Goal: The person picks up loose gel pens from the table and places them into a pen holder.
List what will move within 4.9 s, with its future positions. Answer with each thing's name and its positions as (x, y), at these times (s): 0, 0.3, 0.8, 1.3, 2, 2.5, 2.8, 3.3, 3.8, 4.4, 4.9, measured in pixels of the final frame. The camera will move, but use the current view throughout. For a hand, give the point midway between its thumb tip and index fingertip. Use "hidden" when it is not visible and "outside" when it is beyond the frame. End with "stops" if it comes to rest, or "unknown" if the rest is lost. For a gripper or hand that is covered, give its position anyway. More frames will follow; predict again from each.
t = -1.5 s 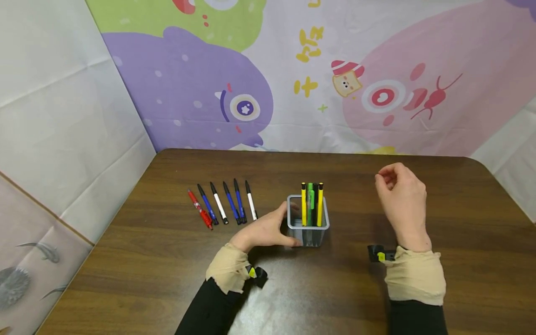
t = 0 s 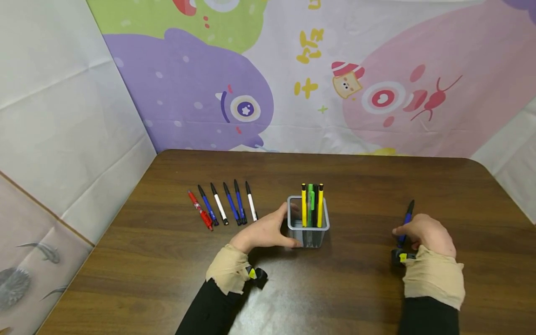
blue gel pen with black grip: (407, 220) (407, 220) (406, 220) (408, 214) (410, 207) (405, 208) (404, 203) (397, 196) (377, 189) (345, 186) (316, 201)

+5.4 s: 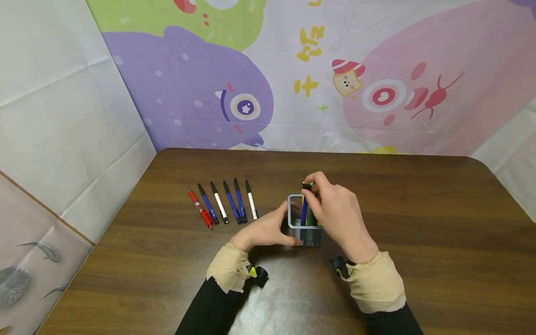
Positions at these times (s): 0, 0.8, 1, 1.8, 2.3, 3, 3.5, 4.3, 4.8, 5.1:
white gel pen with black grip: (251, 200) (251, 200) (251, 200) (251, 200) (251, 200) (251, 200) (251, 200) (248, 195) (255, 192) (255, 184)
left hand: (296, 219) (296, 216) (296, 216) (296, 219) (296, 217) (266, 212) (257, 214) (257, 208) (256, 188) (257, 177)
right hand: (301, 186) (294, 187) (294, 187) (315, 215) (312, 213) stops

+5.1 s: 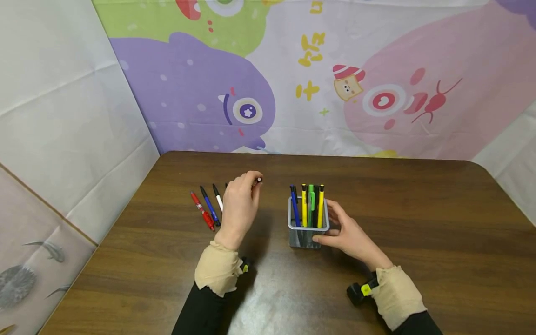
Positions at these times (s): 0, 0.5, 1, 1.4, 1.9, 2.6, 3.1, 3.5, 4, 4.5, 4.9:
white gel pen with black grip: (257, 183) (264, 189) (269, 183) (280, 187) (287, 197) (295, 213) stops
left hand: (259, 179) (258, 169) (257, 169) (267, 176) (275, 178) (288, 190) (289, 192) (288, 192) (278, 190) (256, 196) (243, 204)

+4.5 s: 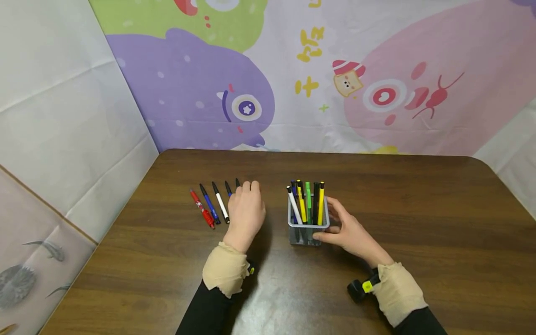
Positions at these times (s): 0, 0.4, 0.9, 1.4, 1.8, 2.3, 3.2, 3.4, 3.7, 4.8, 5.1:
blue gel pen with black grip: (237, 183) (237, 183) (239, 196) (238, 197) (241, 197) (240, 195) (241, 199) (248, 203) (252, 203) (287, 201) (291, 207)
left hand: (256, 194) (243, 202) (241, 208) (238, 208) (235, 207) (231, 198) (235, 173) (240, 170) (247, 168) (276, 176) (282, 182)

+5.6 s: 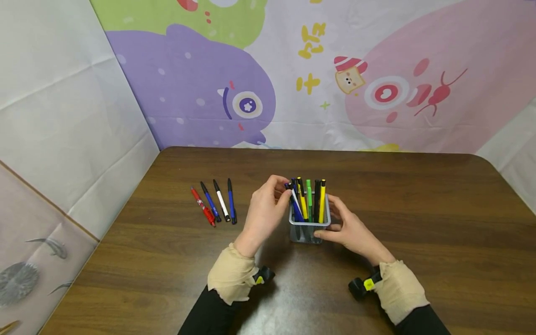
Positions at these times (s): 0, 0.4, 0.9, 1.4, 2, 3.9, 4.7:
blue gel pen with black grip: (232, 201) (232, 201) (232, 201) (232, 201) (232, 201) (232, 188) (233, 182)
left hand: (286, 186) (287, 188) (288, 188) (287, 189) (256, 189) (223, 191) (229, 169)

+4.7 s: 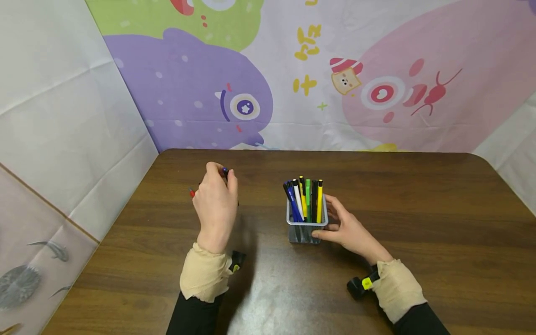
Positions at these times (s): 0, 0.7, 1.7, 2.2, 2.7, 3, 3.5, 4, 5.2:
blue gel pen with black grip: (229, 183) (250, 185) (285, 199) (288, 201) (291, 204) stops
left hand: (227, 170) (237, 163) (275, 175) (277, 178) (280, 182) (284, 190) (286, 191) (282, 189) (225, 205)

